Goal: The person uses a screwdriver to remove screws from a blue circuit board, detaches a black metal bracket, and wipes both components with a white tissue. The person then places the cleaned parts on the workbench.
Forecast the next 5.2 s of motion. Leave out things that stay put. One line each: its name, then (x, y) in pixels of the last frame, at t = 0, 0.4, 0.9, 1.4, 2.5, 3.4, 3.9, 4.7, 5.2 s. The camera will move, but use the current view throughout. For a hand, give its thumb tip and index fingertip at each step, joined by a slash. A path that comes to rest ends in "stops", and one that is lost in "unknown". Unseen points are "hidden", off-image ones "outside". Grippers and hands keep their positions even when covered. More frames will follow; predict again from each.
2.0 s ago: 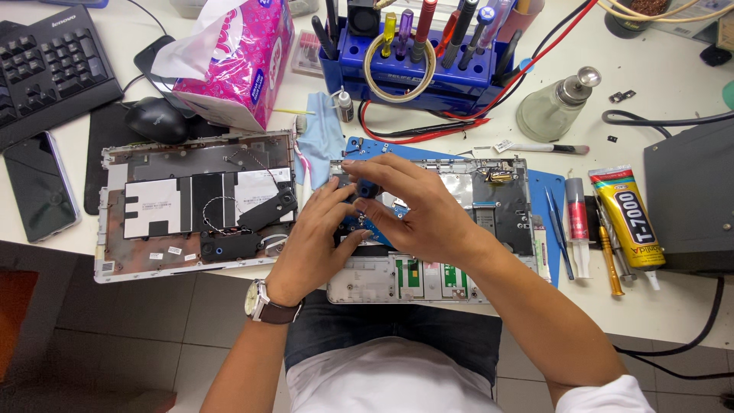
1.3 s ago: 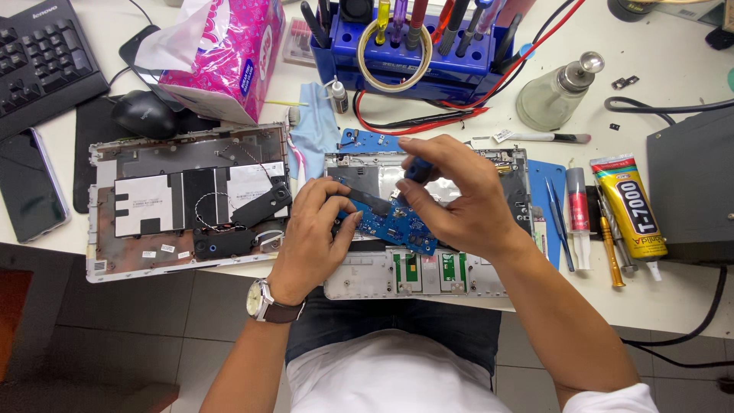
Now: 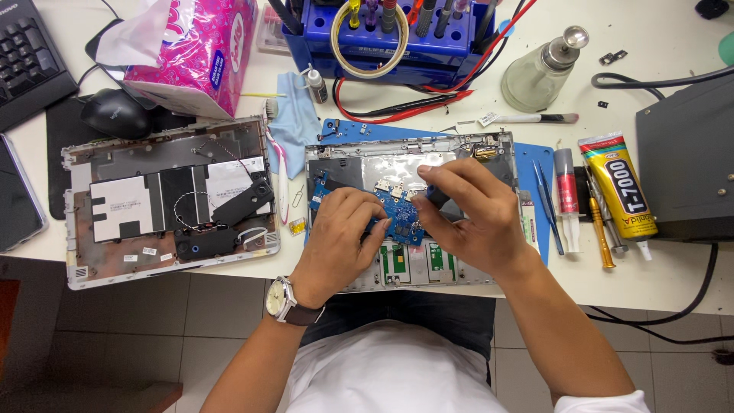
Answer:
blue-handled screwdriver: (434, 197) (439, 212) (421, 234) (422, 234) (433, 203) (440, 208) (439, 211) (445, 203) (437, 210)
left hand: (387, 221)/(385, 220) (389, 224)/(385, 224) (386, 222)/(385, 220) (388, 226)/(383, 225) (391, 232)/(397, 224) (401, 227)/(393, 227) stops
right hand: (415, 196)/(417, 170) (400, 220)/(410, 199) (394, 240)/(391, 233) (409, 244)/(401, 220) (419, 209)/(412, 178) (434, 216)/(425, 185) (421, 224)/(419, 188) (442, 210)/(441, 172) (433, 214)/(428, 172)

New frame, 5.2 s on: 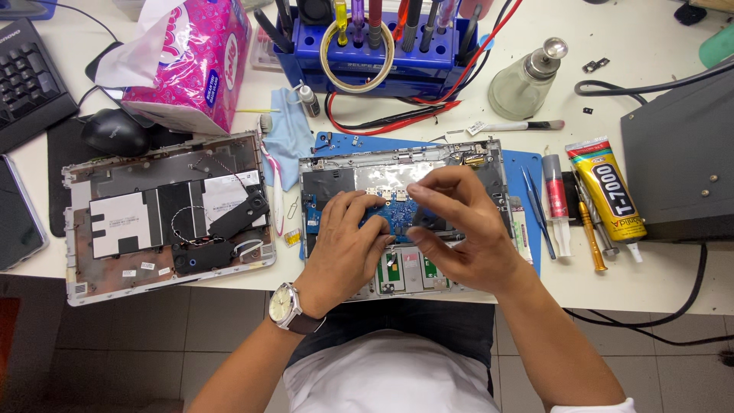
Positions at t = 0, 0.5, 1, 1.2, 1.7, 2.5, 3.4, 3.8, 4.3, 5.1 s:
blue-handled screwdriver: (422, 218) (421, 216) (434, 207) (438, 207) (442, 202) (443, 200) (442, 199) (442, 197) (431, 209) (445, 201)
right hand: (419, 222)/(411, 182) (414, 228)/(409, 188) (424, 220)/(426, 173) (427, 218)/(430, 176) (429, 213)/(436, 168) (430, 210)/(436, 166) (429, 210)/(435, 166) (430, 207)/(437, 165) (421, 222)/(420, 179) (454, 168)/(463, 144)

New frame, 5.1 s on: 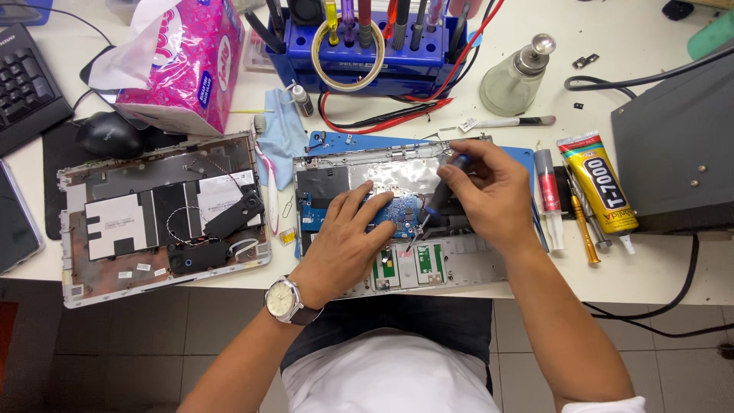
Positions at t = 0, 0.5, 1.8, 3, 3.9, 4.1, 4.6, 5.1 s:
blue-handled screwdriver: (439, 195) (423, 183) (458, 200) hidden hidden hidden hidden hidden
blue circuit board: (388, 213) (385, 210) (382, 187) (387, 191) (393, 191) (392, 190) (393, 190) (386, 193)
left hand: (393, 237)/(392, 230) (391, 239)/(390, 232) (387, 200)/(379, 203) (385, 207)/(381, 205) (386, 207)/(383, 204) (385, 207)/(381, 207) (383, 208)/(378, 208) (382, 214)/(379, 209)
right hand: (447, 163)/(455, 138) (408, 156)/(419, 138) (455, 157)/(444, 148) (412, 198)/(405, 191) (410, 200)/(404, 198) (409, 199)/(401, 196) (407, 201)/(402, 198) (405, 209)/(404, 207)

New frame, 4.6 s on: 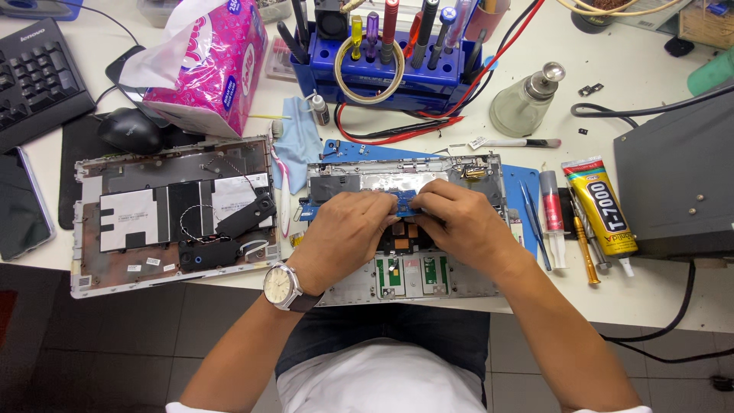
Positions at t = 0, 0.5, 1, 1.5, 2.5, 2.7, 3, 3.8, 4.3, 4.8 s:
blue circuit board: (398, 202) (391, 204) (386, 208) (368, 204) (309, 217) (309, 217) (309, 217) (309, 217) (376, 211) (386, 202)
left hand: (396, 216)/(390, 216) (393, 223)/(391, 218) (400, 227)/(392, 227) (419, 219)/(422, 221) (520, 189)/(510, 183) (519, 186)/(508, 179) (517, 181)/(506, 180) (475, 194)/(479, 174) (345, 241)/(336, 201) (348, 225)/(346, 194)
right hand: (418, 212)/(414, 208) (416, 219)/(416, 217) (412, 223)/(410, 223) (419, 226)/(428, 228) (580, 176)/(580, 157) (597, 175)/(597, 158) (597, 178)/(596, 163) (579, 174)/(571, 159) (398, 235)/(402, 189) (410, 212)/(401, 197)

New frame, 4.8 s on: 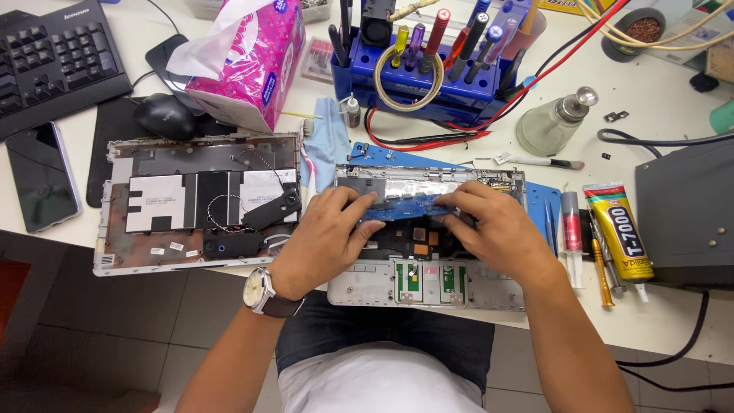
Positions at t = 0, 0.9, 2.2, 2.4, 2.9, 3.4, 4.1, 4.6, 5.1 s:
blue-handled screwdriver: hidden (505, 194) (518, 209) (509, 209) (503, 213) (507, 220) (512, 211) stops
blue circuit board: (404, 208) (413, 190) (386, 197) (387, 199) (390, 201) (392, 206) (359, 197) (357, 197) (312, 183)
left hand: (380, 227)/(378, 196) (357, 173)/(391, 166) (336, 192)/(374, 173) (336, 192)/(372, 172) (343, 197)/(377, 174) (344, 200)/(380, 180) (297, 208)/(332, 180) (289, 211)/(322, 181) (251, 211)/(280, 175)
right hand: (441, 219)/(433, 203) (476, 184)/(469, 178) (508, 210)/(507, 181) (492, 217)/(502, 190) (495, 215)/(490, 191) (489, 221)/(492, 198) (430, 254)/(441, 213) (438, 264)/(439, 225) (436, 235)/(432, 212)

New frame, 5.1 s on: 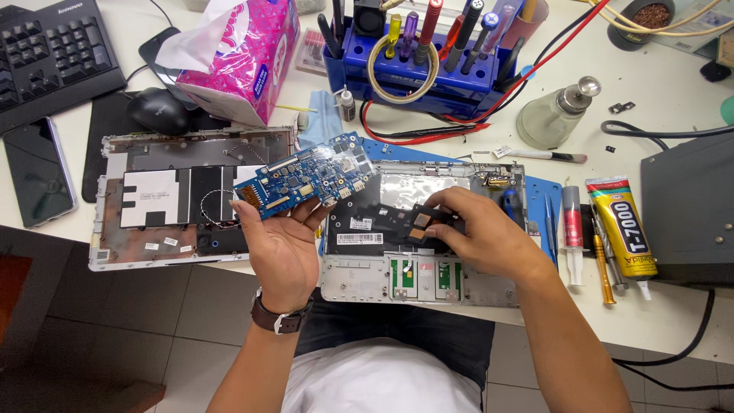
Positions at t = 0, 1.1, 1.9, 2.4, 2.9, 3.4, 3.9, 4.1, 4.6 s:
blue circuit board: (305, 178) (403, 227) (410, 231) stops
black metal bracket with copper pads: (404, 225) (434, 189) (409, 206) (408, 209) (411, 208) (376, 198) (335, 213) (319, 211) (264, 213)
left hand: (239, 206)/(270, 170) (379, 201)/(359, 178) (368, 192)/(368, 177) (365, 198)/(366, 190) (368, 200)/(375, 195) (367, 219)/(384, 196) (332, 237)/(346, 197) (312, 241)/(332, 221) (231, 221)/(265, 194)
right hand: (429, 231)/(425, 208) (460, 204)/(458, 173) (462, 229)/(449, 213) (461, 233)/(448, 219) (469, 234)/(452, 225) (411, 204)/(399, 178) (350, 227)/(335, 194) (345, 232)/(329, 194) (290, 161)/(274, 128)

